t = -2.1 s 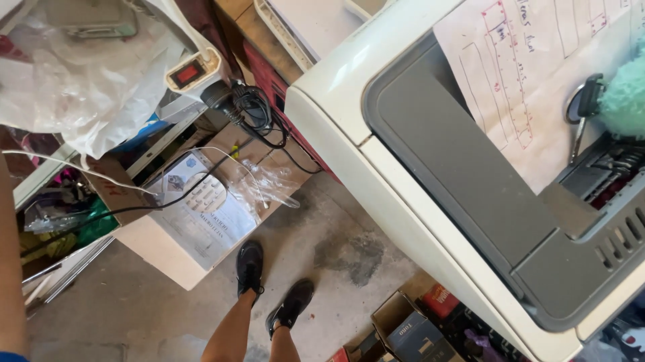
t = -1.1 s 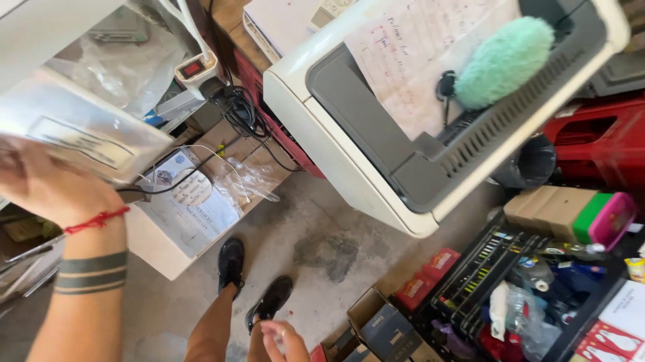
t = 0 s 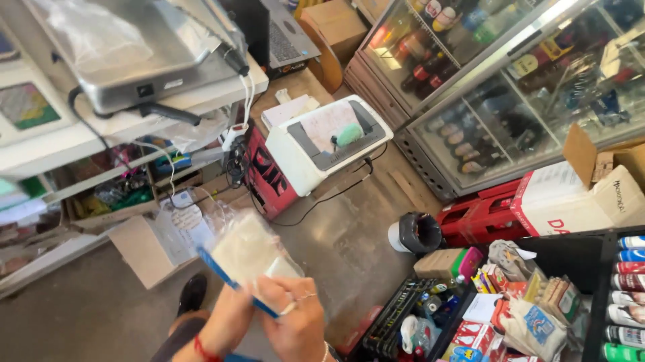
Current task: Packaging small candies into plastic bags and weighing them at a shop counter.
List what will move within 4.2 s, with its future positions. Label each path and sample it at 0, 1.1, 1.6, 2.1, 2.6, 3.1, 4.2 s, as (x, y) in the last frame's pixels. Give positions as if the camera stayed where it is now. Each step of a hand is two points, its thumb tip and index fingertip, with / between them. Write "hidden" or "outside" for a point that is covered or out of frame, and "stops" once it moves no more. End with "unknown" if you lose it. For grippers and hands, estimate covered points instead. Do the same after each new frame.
pack of clear plastic bags with blue strip: (252, 259) (258, 337) (254, 341) (247, 334) (251, 331) (240, 312) (193, 222)
left hand: (248, 289)/(273, 258) (241, 310)/(284, 322) (242, 316)/(281, 304) (222, 311)/(277, 328) (234, 312)/(277, 319) (218, 305)/(262, 299) (191, 215)/(200, 218)
right hand: (261, 300)/(265, 281) (272, 351)/(266, 315) (258, 323)/(254, 313) (324, 326)/(327, 323) (266, 341)/(244, 327) (245, 324)/(244, 323) (321, 286)/(321, 282)

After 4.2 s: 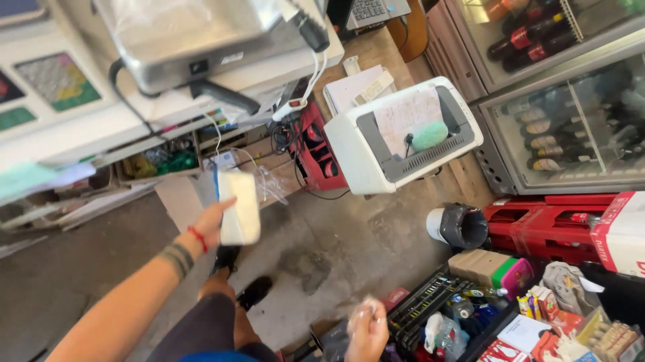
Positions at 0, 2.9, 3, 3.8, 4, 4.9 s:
left hand: (237, 201)/(245, 203) outside outside outside outside outside
right hand: (366, 310)/(366, 304) outside outside outside outside outside

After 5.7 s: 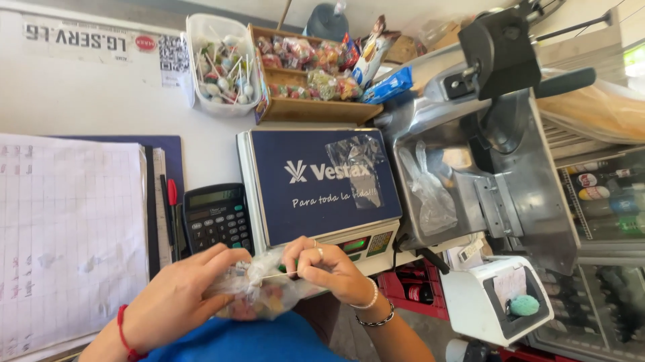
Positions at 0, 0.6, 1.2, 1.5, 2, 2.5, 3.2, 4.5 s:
bag of colorful gummy candies: (257, 289) (275, 293) (265, 278) (261, 276) (255, 279) (246, 280) (214, 278) (188, 249)
tan rubber band: (277, 276) (308, 238) (302, 247) (298, 251) (292, 260) (301, 231) (298, 167) (186, 173)
left hand: (233, 293)/(249, 260) (256, 293)/(279, 256) (242, 286)/(262, 261) (236, 278)/(258, 262) (234, 287)/(243, 264) (210, 282)/(233, 258) (180, 289)/(197, 263) (153, 257)/(134, 248)
right hand: (304, 268)/(309, 282) (339, 209)/(350, 227) (275, 270)/(262, 264) (267, 278)/(271, 276) (315, 234)/(308, 242) (333, 212)/(329, 219) (290, 168)/(288, 170) (238, 256)/(246, 253)

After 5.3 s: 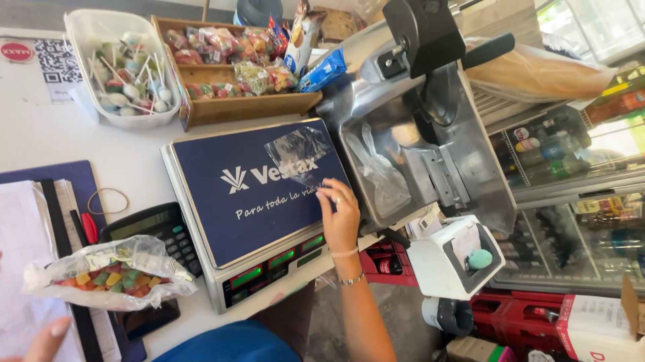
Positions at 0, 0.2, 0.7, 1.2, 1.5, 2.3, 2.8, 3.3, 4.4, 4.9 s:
small clear plastic bag: (295, 149) (295, 149) (295, 149) (295, 149) (293, 147) (260, 279) (261, 286) (272, 278) (266, 252) (251, 311)
small clear plastic bag: (315, 176) (258, 262) (348, 200) (372, 166) hidden hidden hidden hidden hidden hidden
left hand: (98, 309)/(59, 259) (196, 337)/(175, 276) (198, 310)/(206, 299) (186, 340)/(195, 317) (186, 340)/(195, 315) (241, 294)/(239, 296) (238, 289)/(231, 307) (228, 286)/(240, 281) (227, 286)/(228, 281) (235, 297)/(241, 286)
right hand: (317, 195)/(315, 193) (278, 274)/(265, 280) (367, 204)/(363, 204) (362, 175)/(369, 166) (274, 164)/(298, 138) (290, 261)/(283, 259) (305, 257)/(298, 257) (316, 254)/(309, 255) (271, 294)/(272, 241) (262, 300)/(264, 306)

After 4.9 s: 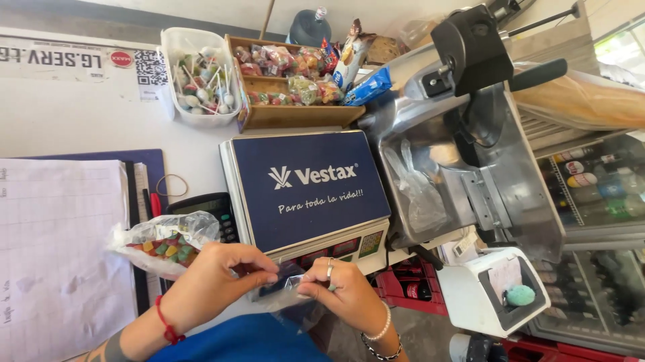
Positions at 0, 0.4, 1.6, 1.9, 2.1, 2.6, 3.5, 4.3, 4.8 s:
small clear plastic bag: (288, 294) (289, 295) (269, 262) (262, 259) (263, 248) (229, 205) (131, 243) (115, 286) (94, 237)
bag of colorful gummy candies: (166, 244) (166, 244) (166, 244) (166, 244) (166, 244) (166, 244) (174, 253) (186, 242) (188, 253)
left hand: (275, 278)/(281, 269) (287, 292)/(262, 290) (257, 279)/(264, 251) (250, 248)/(253, 235) (246, 244)/(257, 230) (297, 245)/(300, 249) (138, 276)/(161, 267) (166, 295)/(156, 255) (150, 246)/(134, 213)
right hand: (299, 284)/(299, 291) (295, 275)/(298, 272) (262, 266)/(263, 265) (266, 271)/(264, 274) (263, 267)/(260, 260) (252, 247)/(241, 238) (186, 296)/(182, 232) (180, 263)/(182, 270) (175, 241)/(170, 238)

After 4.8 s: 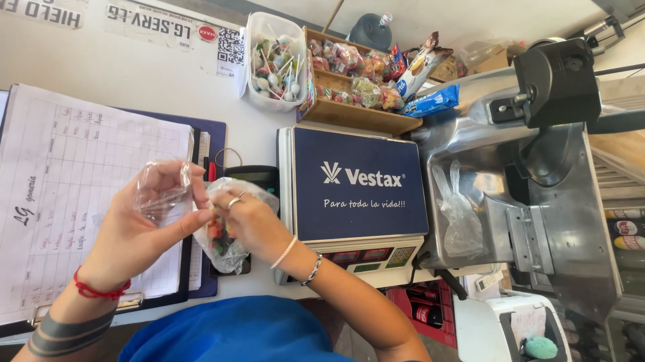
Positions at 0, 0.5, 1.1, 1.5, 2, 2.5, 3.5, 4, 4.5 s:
small clear plastic bag: (163, 193) (314, 197) (337, 194) (337, 193) (333, 195) (338, 193) (317, 167) (134, 201) (143, 190)
bag of colorful gummy candies: (230, 226) (216, 216) (216, 216) (216, 216) (216, 216) (216, 216) (216, 216) (208, 176) (208, 134)
handful of gummy candies: (218, 223) (376, 177) (360, 175) (361, 186) (347, 189) (355, 190) (316, 169) (142, 203) (148, 196)
left hand: (209, 213)/(201, 179) (331, 223)/(331, 190) (357, 217)/(353, 186) (351, 211)/(351, 182) (350, 208)/(348, 184) (353, 210)/(349, 187) (333, 182)/(337, 153) (217, 206)/(169, 156) (203, 197)/(170, 158)
right hand: (220, 213)/(217, 209) (376, 172)/(358, 170) (366, 172)/(354, 170) (368, 183)/(355, 181) (339, 196)/(338, 178) (336, 206)/(341, 171) (285, 255)/(300, 238) (241, 155)/(218, 136) (228, 254)/(233, 242)

